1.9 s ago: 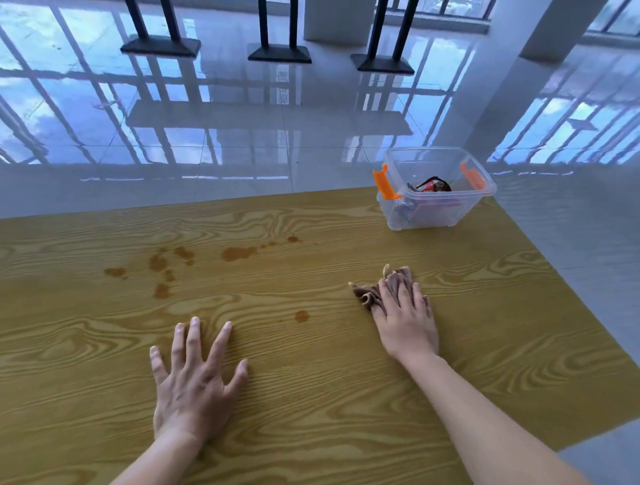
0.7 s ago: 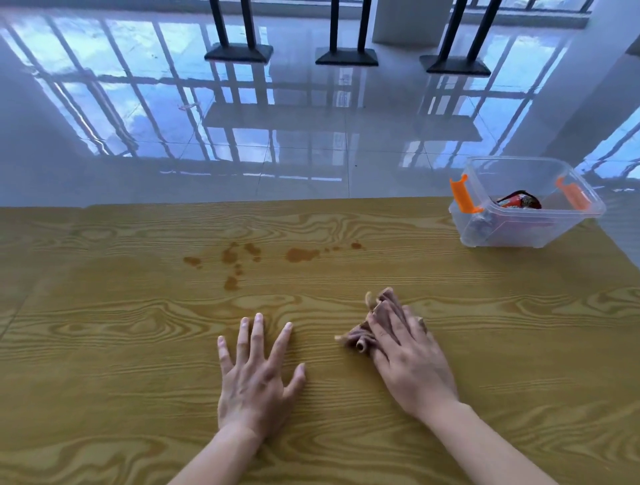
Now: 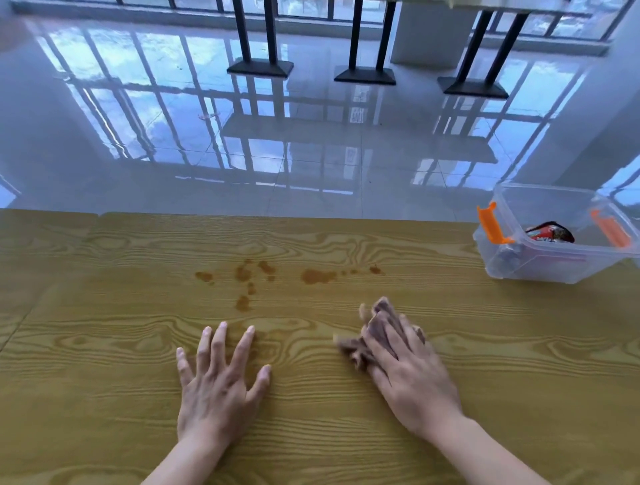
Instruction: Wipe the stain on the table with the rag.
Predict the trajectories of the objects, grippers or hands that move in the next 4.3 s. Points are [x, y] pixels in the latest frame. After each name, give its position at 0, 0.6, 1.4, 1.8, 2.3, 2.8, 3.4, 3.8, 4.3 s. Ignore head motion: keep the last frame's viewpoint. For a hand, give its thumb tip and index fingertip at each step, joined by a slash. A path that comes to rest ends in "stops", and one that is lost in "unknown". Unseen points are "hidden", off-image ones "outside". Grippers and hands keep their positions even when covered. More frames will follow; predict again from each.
brown rag: [378, 334] [381, 309] [369, 274] [364, 255] [342, 267] [318, 274] [304, 320] [294, 295] [285, 282]
left hand: [267, 367]/[251, 329] [268, 369]/[252, 332] [268, 367]/[251, 330] [267, 369]/[251, 333] [267, 369]/[251, 333] [268, 368]/[251, 331] [269, 370]/[252, 333] [221, 344]/[207, 308] [179, 345]/[164, 305]
right hand: [374, 361]/[372, 326] [388, 330]/[381, 300] [363, 292]/[363, 268] [352, 266]/[356, 247] [330, 284]/[332, 261] [310, 294]/[312, 269] [301, 345]/[297, 313] [287, 319]/[289, 290] [279, 303]/[279, 277]

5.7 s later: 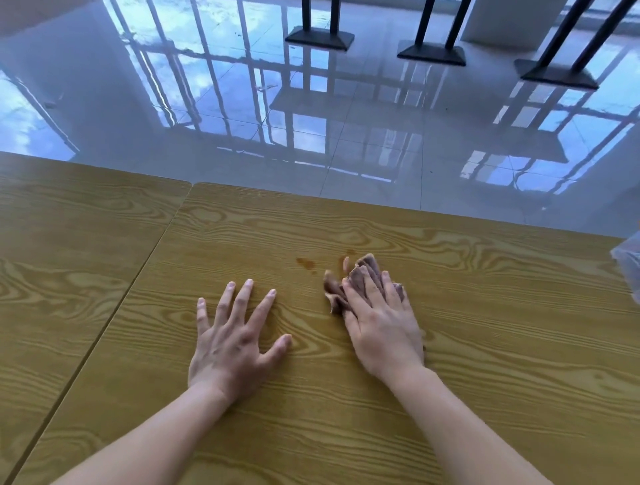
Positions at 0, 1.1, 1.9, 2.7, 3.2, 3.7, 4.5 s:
brown rag: [360, 284] [377, 289] [323, 299] [311, 234] [329, 242] [313, 266] [219, 278]
left hand: [287, 333]/[271, 289] [284, 334]/[269, 292] [272, 328]/[265, 296] [263, 331]/[254, 297] [276, 326]/[255, 290] [271, 319]/[255, 278] [203, 310]/[206, 278]
right hand: [347, 307]/[348, 275] [381, 311]/[372, 282] [325, 327]/[318, 293] [300, 251]/[300, 228] [317, 262]/[323, 236] [317, 285]/[330, 255] [259, 282]/[242, 267]

